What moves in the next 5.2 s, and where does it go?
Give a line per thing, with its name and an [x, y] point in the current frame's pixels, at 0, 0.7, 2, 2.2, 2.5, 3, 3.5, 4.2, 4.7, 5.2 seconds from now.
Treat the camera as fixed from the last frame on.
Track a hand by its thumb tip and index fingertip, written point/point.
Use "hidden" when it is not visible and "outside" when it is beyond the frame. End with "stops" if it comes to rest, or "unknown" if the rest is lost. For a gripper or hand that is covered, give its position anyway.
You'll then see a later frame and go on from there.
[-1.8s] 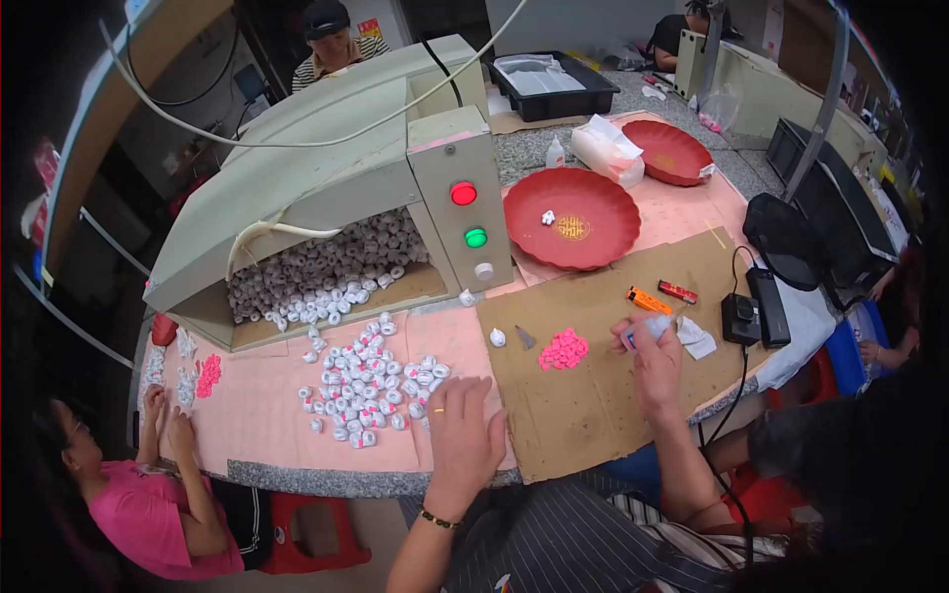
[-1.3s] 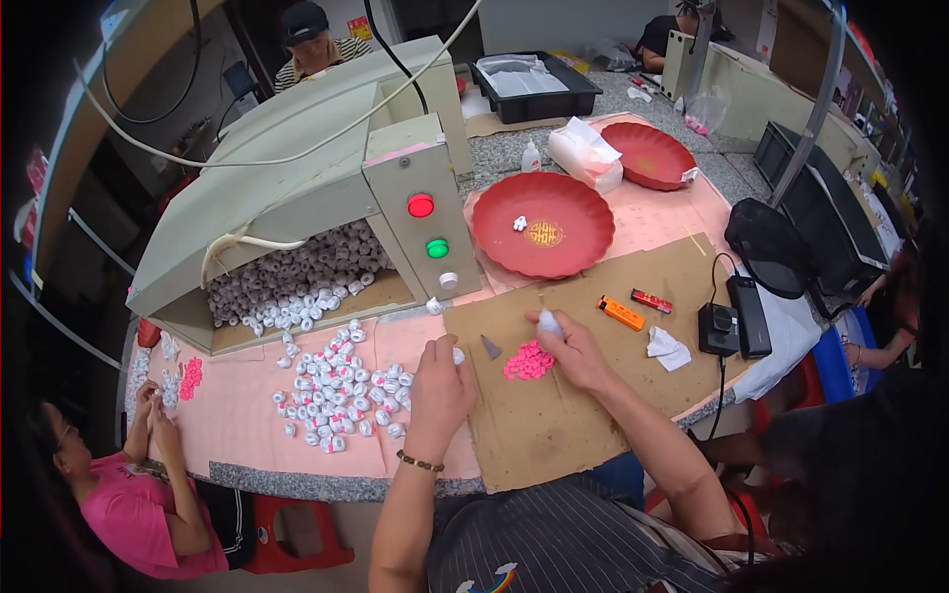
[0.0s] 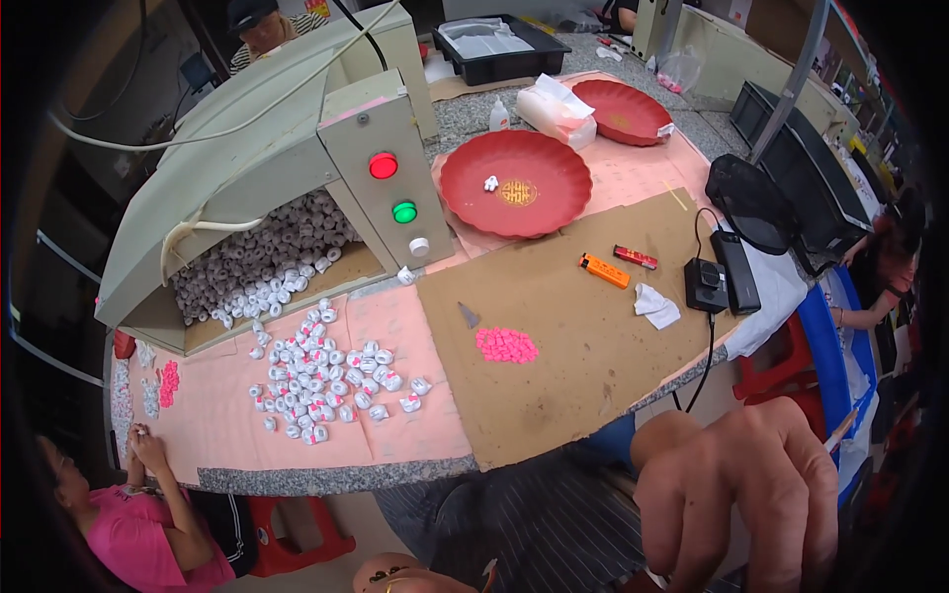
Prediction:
small translucent glue bottle: hidden hidden hidden hidden [561, 359] [541, 373] [542, 387] [536, 392] stops
small white figurine: hidden hidden hidden hidden [447, 410] [474, 381] stops

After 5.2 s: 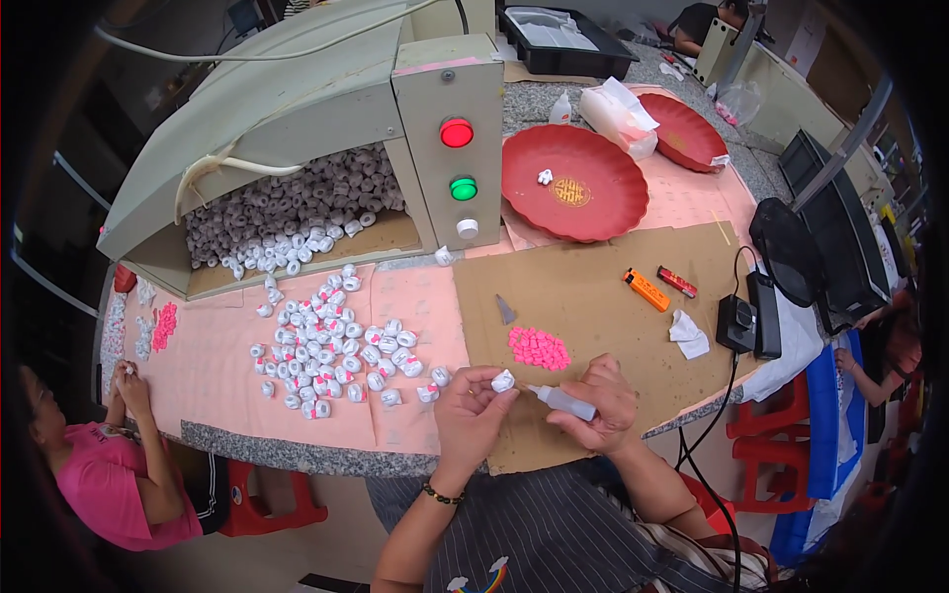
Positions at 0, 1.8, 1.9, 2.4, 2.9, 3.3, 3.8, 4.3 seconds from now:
orange lighter: [647, 289] [647, 289] [647, 289] [647, 289] [632, 293] [618, 346] [637, 343] [633, 348]
small white figurine: [503, 381] [501, 382] [496, 381] [535, 411] [529, 403] [537, 400] [547, 396] [554, 397]
left hand: [510, 391]/[500, 372] [509, 391]/[500, 371] [508, 391]/[499, 368] [571, 408]/[565, 377] [568, 404]/[562, 386] [575, 397]/[566, 377] [582, 397]/[578, 377] [589, 401]/[584, 381]
right hand: [547, 416]/[568, 390] [552, 415]/[570, 388] [565, 408]/[580, 380] [596, 395]/[583, 393] [645, 315]/[648, 286] [614, 355]/[601, 354] [618, 346]/[610, 334] [619, 355]/[621, 355]

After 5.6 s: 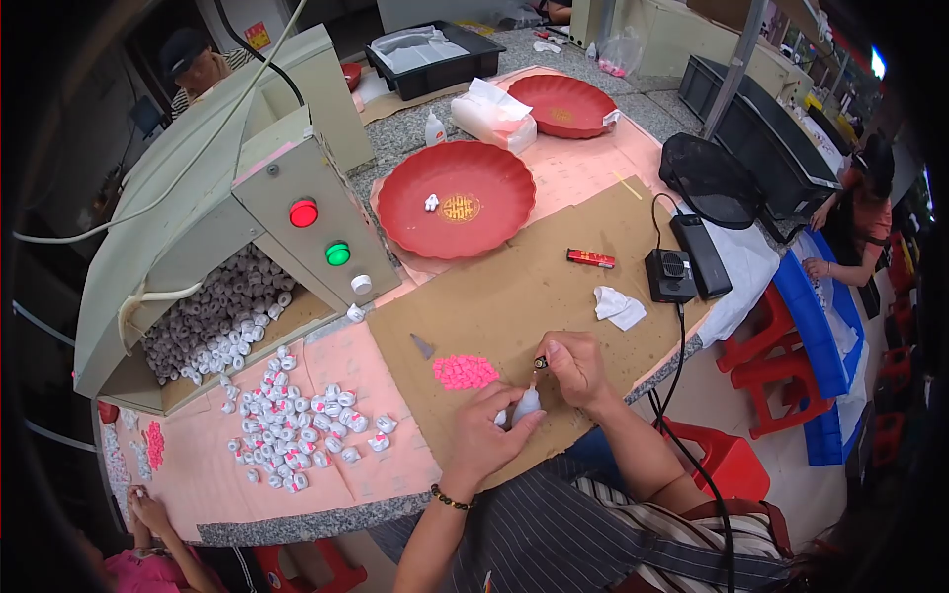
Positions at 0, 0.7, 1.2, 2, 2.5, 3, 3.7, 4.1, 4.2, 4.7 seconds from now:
small translucent glue bottle: [526, 406] [526, 405] [526, 406] [527, 406] [524, 402] [490, 404] [541, 393] [536, 428] [531, 433] [524, 442]
orange lighter: [543, 362] [544, 361] [542, 362] [541, 362] [550, 316] [550, 304] stops
small white figurine: [500, 418] [501, 417] [500, 418] [500, 418] [499, 416] [481, 424] [455, 436] stops
left hand: [539, 412]/[528, 395] [539, 413]/[528, 395] [538, 412]/[528, 396] [540, 413]/[528, 397] [533, 412]/[526, 392] [485, 420]/[477, 383] [470, 443]/[455, 416] [468, 441]/[448, 422] stops
right hand: [547, 343]/[551, 362] [548, 343]/[550, 362] [548, 344]/[549, 361] [547, 344]/[549, 362] [557, 318]/[554, 317] [498, 424]/[489, 392] [540, 402]/[536, 383] [523, 441]/[530, 415] [518, 446]/[527, 419] [513, 452]/[521, 428]

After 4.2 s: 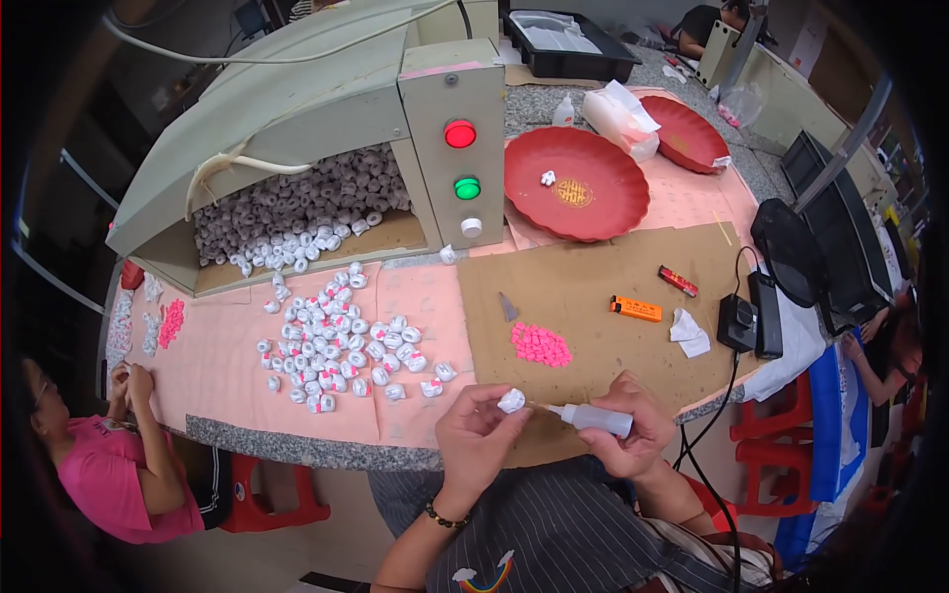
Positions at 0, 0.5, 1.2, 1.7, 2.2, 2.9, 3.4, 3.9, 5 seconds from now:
small translucent glue bottle: [598, 420] [590, 426] [589, 428] [585, 428] [595, 417] [579, 384] [587, 395] [589, 390] [584, 410]
small white figurine: [512, 400] [512, 404] [513, 405] [511, 404] [510, 405] [503, 401] [521, 401] [528, 402] [534, 413]
tiny pink bow: hidden hidden hidden hidden hidden hidden [553, 385] [548, 405] [542, 415]
left hand: [524, 412]/[510, 388] [522, 416]/[507, 390] [524, 416]/[509, 391] [522, 415]/[507, 391] [522, 416]/[510, 394] [510, 415]/[499, 391] [525, 413]/[521, 390] [531, 416]/[528, 393] [536, 424]/[540, 401]
right hand: [581, 428]/[599, 404] [576, 433]/[593, 411] [574, 435]/[592, 411] [572, 436]/[589, 412] [580, 428]/[595, 405] [570, 369]/[570, 361] [565, 389]/[566, 386] [556, 401]/[559, 396] [549, 415]/[545, 409]

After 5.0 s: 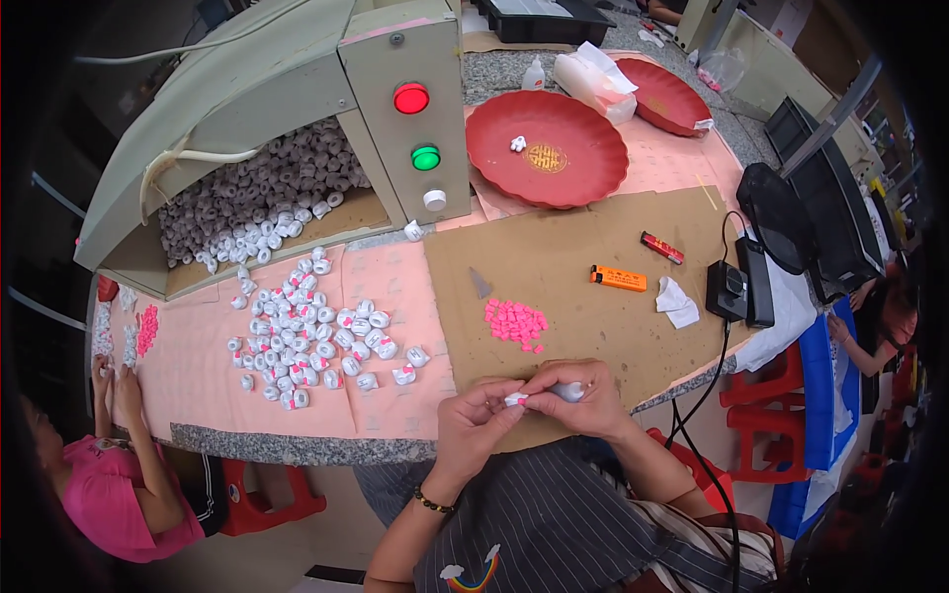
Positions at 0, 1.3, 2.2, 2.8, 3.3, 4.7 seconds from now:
small translucent glue bottle: [568, 391] [576, 384] [560, 361] [567, 396] stops
small white figurine: [515, 399] hidden hidden [371, 328] stops
small white figurine: [414, 230] [414, 230] [416, 253] [470, 385] [479, 387] [479, 389]
left hand: [518, 408]/[520, 383] [398, 324]/[396, 306] [420, 260]/[418, 252] [481, 395]/[467, 374] [491, 396]/[477, 374] [492, 398]/[479, 375]
right hand: [531, 398]/[526, 392] [541, 393]/[551, 397] [549, 375]/[543, 349] [547, 412]/[565, 379] [534, 418]/[553, 387] [542, 413]/[560, 384]

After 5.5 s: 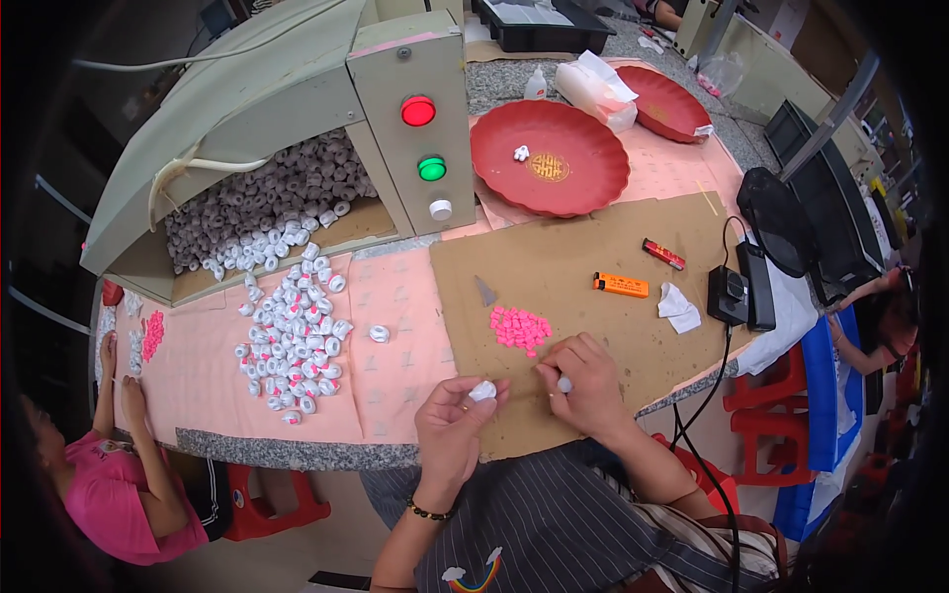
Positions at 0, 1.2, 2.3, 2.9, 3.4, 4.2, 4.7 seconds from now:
small translucent glue bottle: [565, 384] [573, 391] [570, 403] [564, 411] [562, 416] [557, 418] [568, 401]
small white figurine: [482, 391] [517, 392] [514, 406] [508, 410] [509, 408] [510, 410] [482, 373]
tiny pink bow: hidden [527, 398] [523, 408] [513, 411] [515, 409] [516, 412] hidden
left hand: [488, 400]/[481, 380] [517, 404]/[514, 382] [518, 417]/[518, 398] [513, 416]/[517, 396] [510, 411]/[517, 391] [513, 414]/[522, 397] [485, 377]/[490, 357]
right hand: [548, 368]/[551, 361] [531, 397]/[534, 391] [531, 407]/[526, 400] [526, 412]/[524, 407] [530, 409]/[522, 404] [529, 412]/[528, 407] [540, 394]/[533, 390]

